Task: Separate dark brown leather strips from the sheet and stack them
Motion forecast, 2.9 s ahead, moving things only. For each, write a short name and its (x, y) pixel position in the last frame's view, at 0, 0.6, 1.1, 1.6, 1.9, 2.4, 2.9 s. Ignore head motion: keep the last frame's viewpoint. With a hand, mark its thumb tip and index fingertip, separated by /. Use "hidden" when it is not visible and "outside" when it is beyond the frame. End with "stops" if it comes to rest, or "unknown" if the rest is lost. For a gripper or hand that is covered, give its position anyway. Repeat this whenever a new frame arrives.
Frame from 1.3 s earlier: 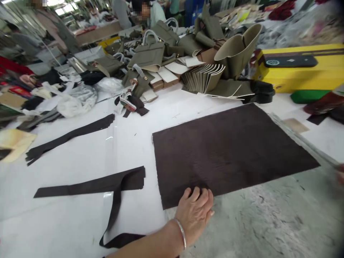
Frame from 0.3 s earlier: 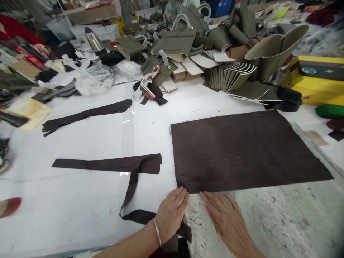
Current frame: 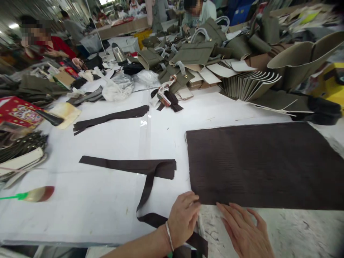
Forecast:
long dark brown leather strip: (142, 204) (149, 218) (169, 194) (145, 198) (119, 187) (108, 182) (79, 191)
left hand: (195, 210)/(201, 203) (162, 172)/(164, 173) (162, 195)/(161, 191) (118, 206)/(119, 207) (92, 183)/(89, 187) (130, 207)/(138, 192) (120, 214)/(125, 212)
right hand: (228, 221)/(218, 206) (187, 197)/(182, 182) (182, 192)/(187, 199) (188, 201)/(196, 210) (164, 200)/(169, 202) (155, 195)/(158, 207) (130, 202)/(141, 201)

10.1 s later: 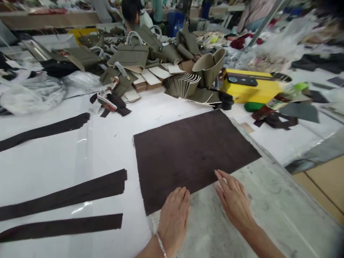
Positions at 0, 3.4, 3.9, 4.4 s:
long dark brown leather strip: (56, 228) (56, 228) (56, 228) (3, 240)
dark brown leather sheet: (192, 154) outside outside outside
large stained gray work board: (236, 211) (253, 247) (228, 222) (228, 222)
left hand: (189, 206)/(192, 191) (234, 213)/(225, 196) (157, 183)/(163, 175) (99, 222)/(105, 211)

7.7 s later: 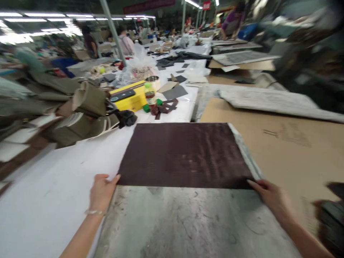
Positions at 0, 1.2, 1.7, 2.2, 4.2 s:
dark brown leather sheet: (184, 154) (196, 156) stops
left hand: (121, 174)/(114, 174) (164, 202)/(166, 180) (136, 196)/(130, 177) (121, 190)/(122, 177) outside

